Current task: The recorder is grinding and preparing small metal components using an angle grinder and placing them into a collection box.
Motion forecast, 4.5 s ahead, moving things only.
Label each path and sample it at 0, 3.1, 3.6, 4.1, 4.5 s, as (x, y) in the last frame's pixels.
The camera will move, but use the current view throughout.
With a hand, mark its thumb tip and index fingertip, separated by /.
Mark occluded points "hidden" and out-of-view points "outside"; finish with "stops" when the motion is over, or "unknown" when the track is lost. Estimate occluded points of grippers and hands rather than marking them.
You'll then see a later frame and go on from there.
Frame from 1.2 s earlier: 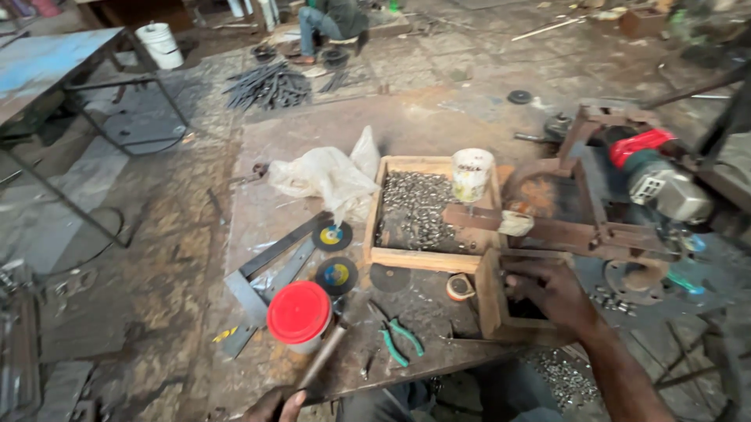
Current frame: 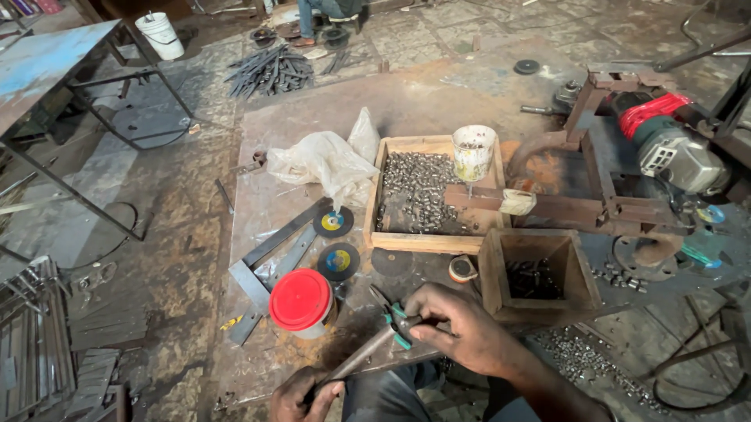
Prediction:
long steel rod: (350, 363) hidden hidden (467, 267) (521, 212)
red and green angle grinder with lever handle: (678, 156) (678, 156) (678, 156) (721, 172) (703, 163)
right hand: (410, 332)/(407, 313) (632, 267)/(655, 255) (630, 308)/(656, 319) outside outside

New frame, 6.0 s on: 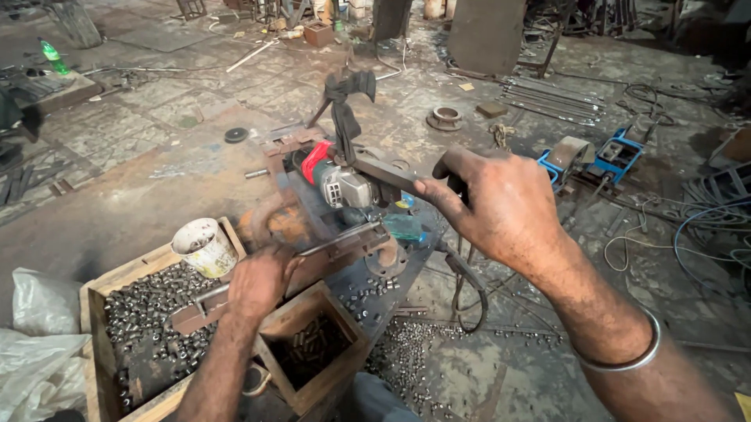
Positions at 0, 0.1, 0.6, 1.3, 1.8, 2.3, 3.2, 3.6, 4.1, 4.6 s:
red and green angle grinder with lever handle: (349, 186) (347, 187) (344, 193) (344, 202) stops
left hand: (301, 262)/(289, 256) (302, 263)/(290, 257) (305, 263)/(294, 259) (311, 256)/(292, 265) (312, 252)/(299, 249) (315, 250)/(298, 253) (312, 251)/(295, 253) (313, 252)/(298, 250) (316, 253)/(300, 247) (316, 253)/(304, 244)
right hand: (417, 190)/(449, 180) (416, 192)/(449, 183) (414, 227)/(444, 207) (447, 276)/(431, 267) (438, 271)/(431, 272) (432, 272)/(425, 269) (426, 279)/(426, 274) (427, 282)/(431, 278) stops

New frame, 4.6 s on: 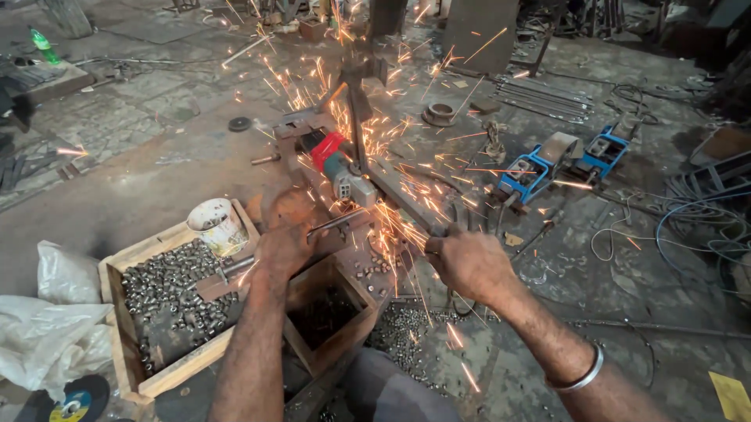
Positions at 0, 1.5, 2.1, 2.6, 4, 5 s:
long steel rod: (304, 237) (300, 236) (273, 307) outside outside hidden
green-handled pliers: hidden hidden hidden outside outside (222, 373)
red and green angle grinder with lever handle: (356, 185) (356, 169) (350, 173) (334, 178) stops
left hand: (324, 232)/(312, 225) (321, 233)/(313, 224) (269, 323)/(261, 317) outside outside unknown
right hand: (432, 259)/(432, 253) (441, 161)/(457, 150) (466, 174)/(478, 181) outside outside (212, 397)/(203, 387)

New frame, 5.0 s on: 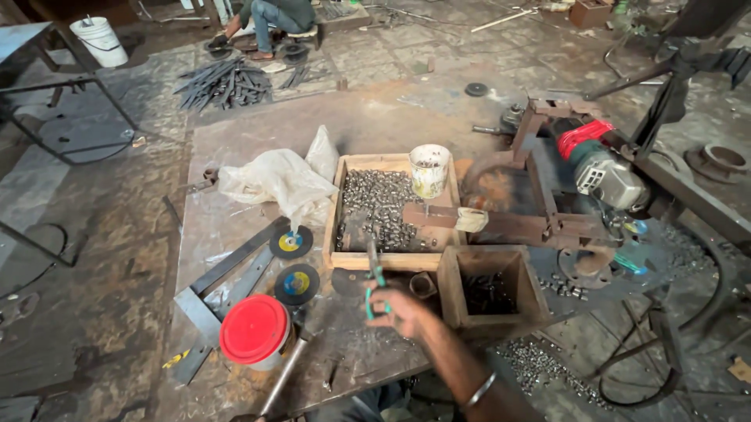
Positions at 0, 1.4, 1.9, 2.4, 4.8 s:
green-handled pliers: (377, 285) (363, 318) (363, 318) (363, 318) hidden
right hand: (369, 297)/(363, 285) (470, 282)/(468, 279) (481, 299)/(474, 296) (463, 278)/(458, 258) (533, 284)/(546, 276)

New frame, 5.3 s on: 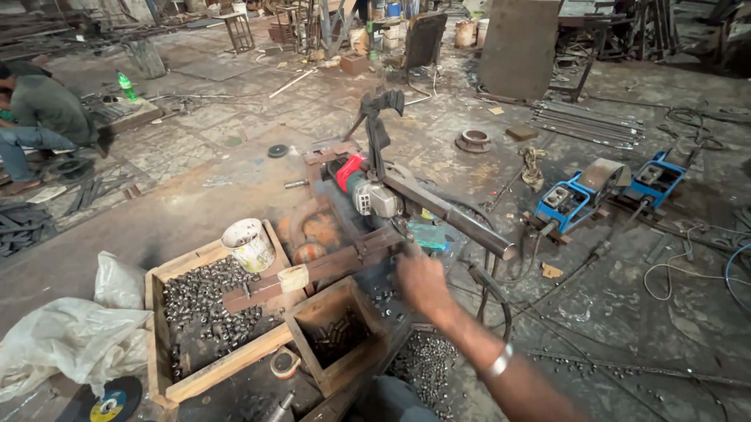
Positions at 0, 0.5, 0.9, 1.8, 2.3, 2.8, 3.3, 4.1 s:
long steel rod: hidden (273, 370) (294, 311) (319, 258) (321, 258) (318, 260) (319, 258) (325, 257)
right hand: (393, 278)/(401, 263) (447, 331)/(456, 315) (447, 209)/(471, 199) (439, 154)/(469, 146) (437, 168)/(466, 153) (437, 174)/(468, 161) (433, 221)/(459, 204) (431, 229)/(453, 210)

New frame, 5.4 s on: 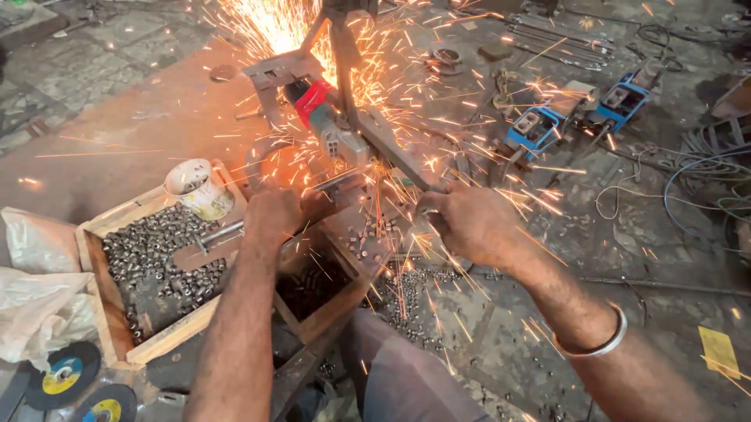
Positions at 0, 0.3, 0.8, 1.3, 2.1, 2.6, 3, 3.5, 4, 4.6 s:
long steel rod: (285, 204) (286, 204) (284, 203) (285, 204) (283, 205) (282, 204) (290, 204) (293, 207) (264, 284) outside
left hand: (315, 196)/(296, 201) (312, 195)/(299, 195) (317, 197)/(300, 194) (318, 192)/(300, 191) (318, 195)/(299, 194) (319, 194)/(302, 195) (312, 197)/(301, 195) (320, 200)/(307, 197) (269, 293)/(257, 289) outside
right hand: (436, 223)/(422, 206) (433, 225)/(424, 205) (426, 227)/(422, 208) (429, 228)/(419, 210) (425, 228)/(420, 210) (427, 231)/(421, 213) (424, 232)/(423, 217) (470, 98)/(492, 89) (464, 126)/(487, 128) outside/(218, 407)

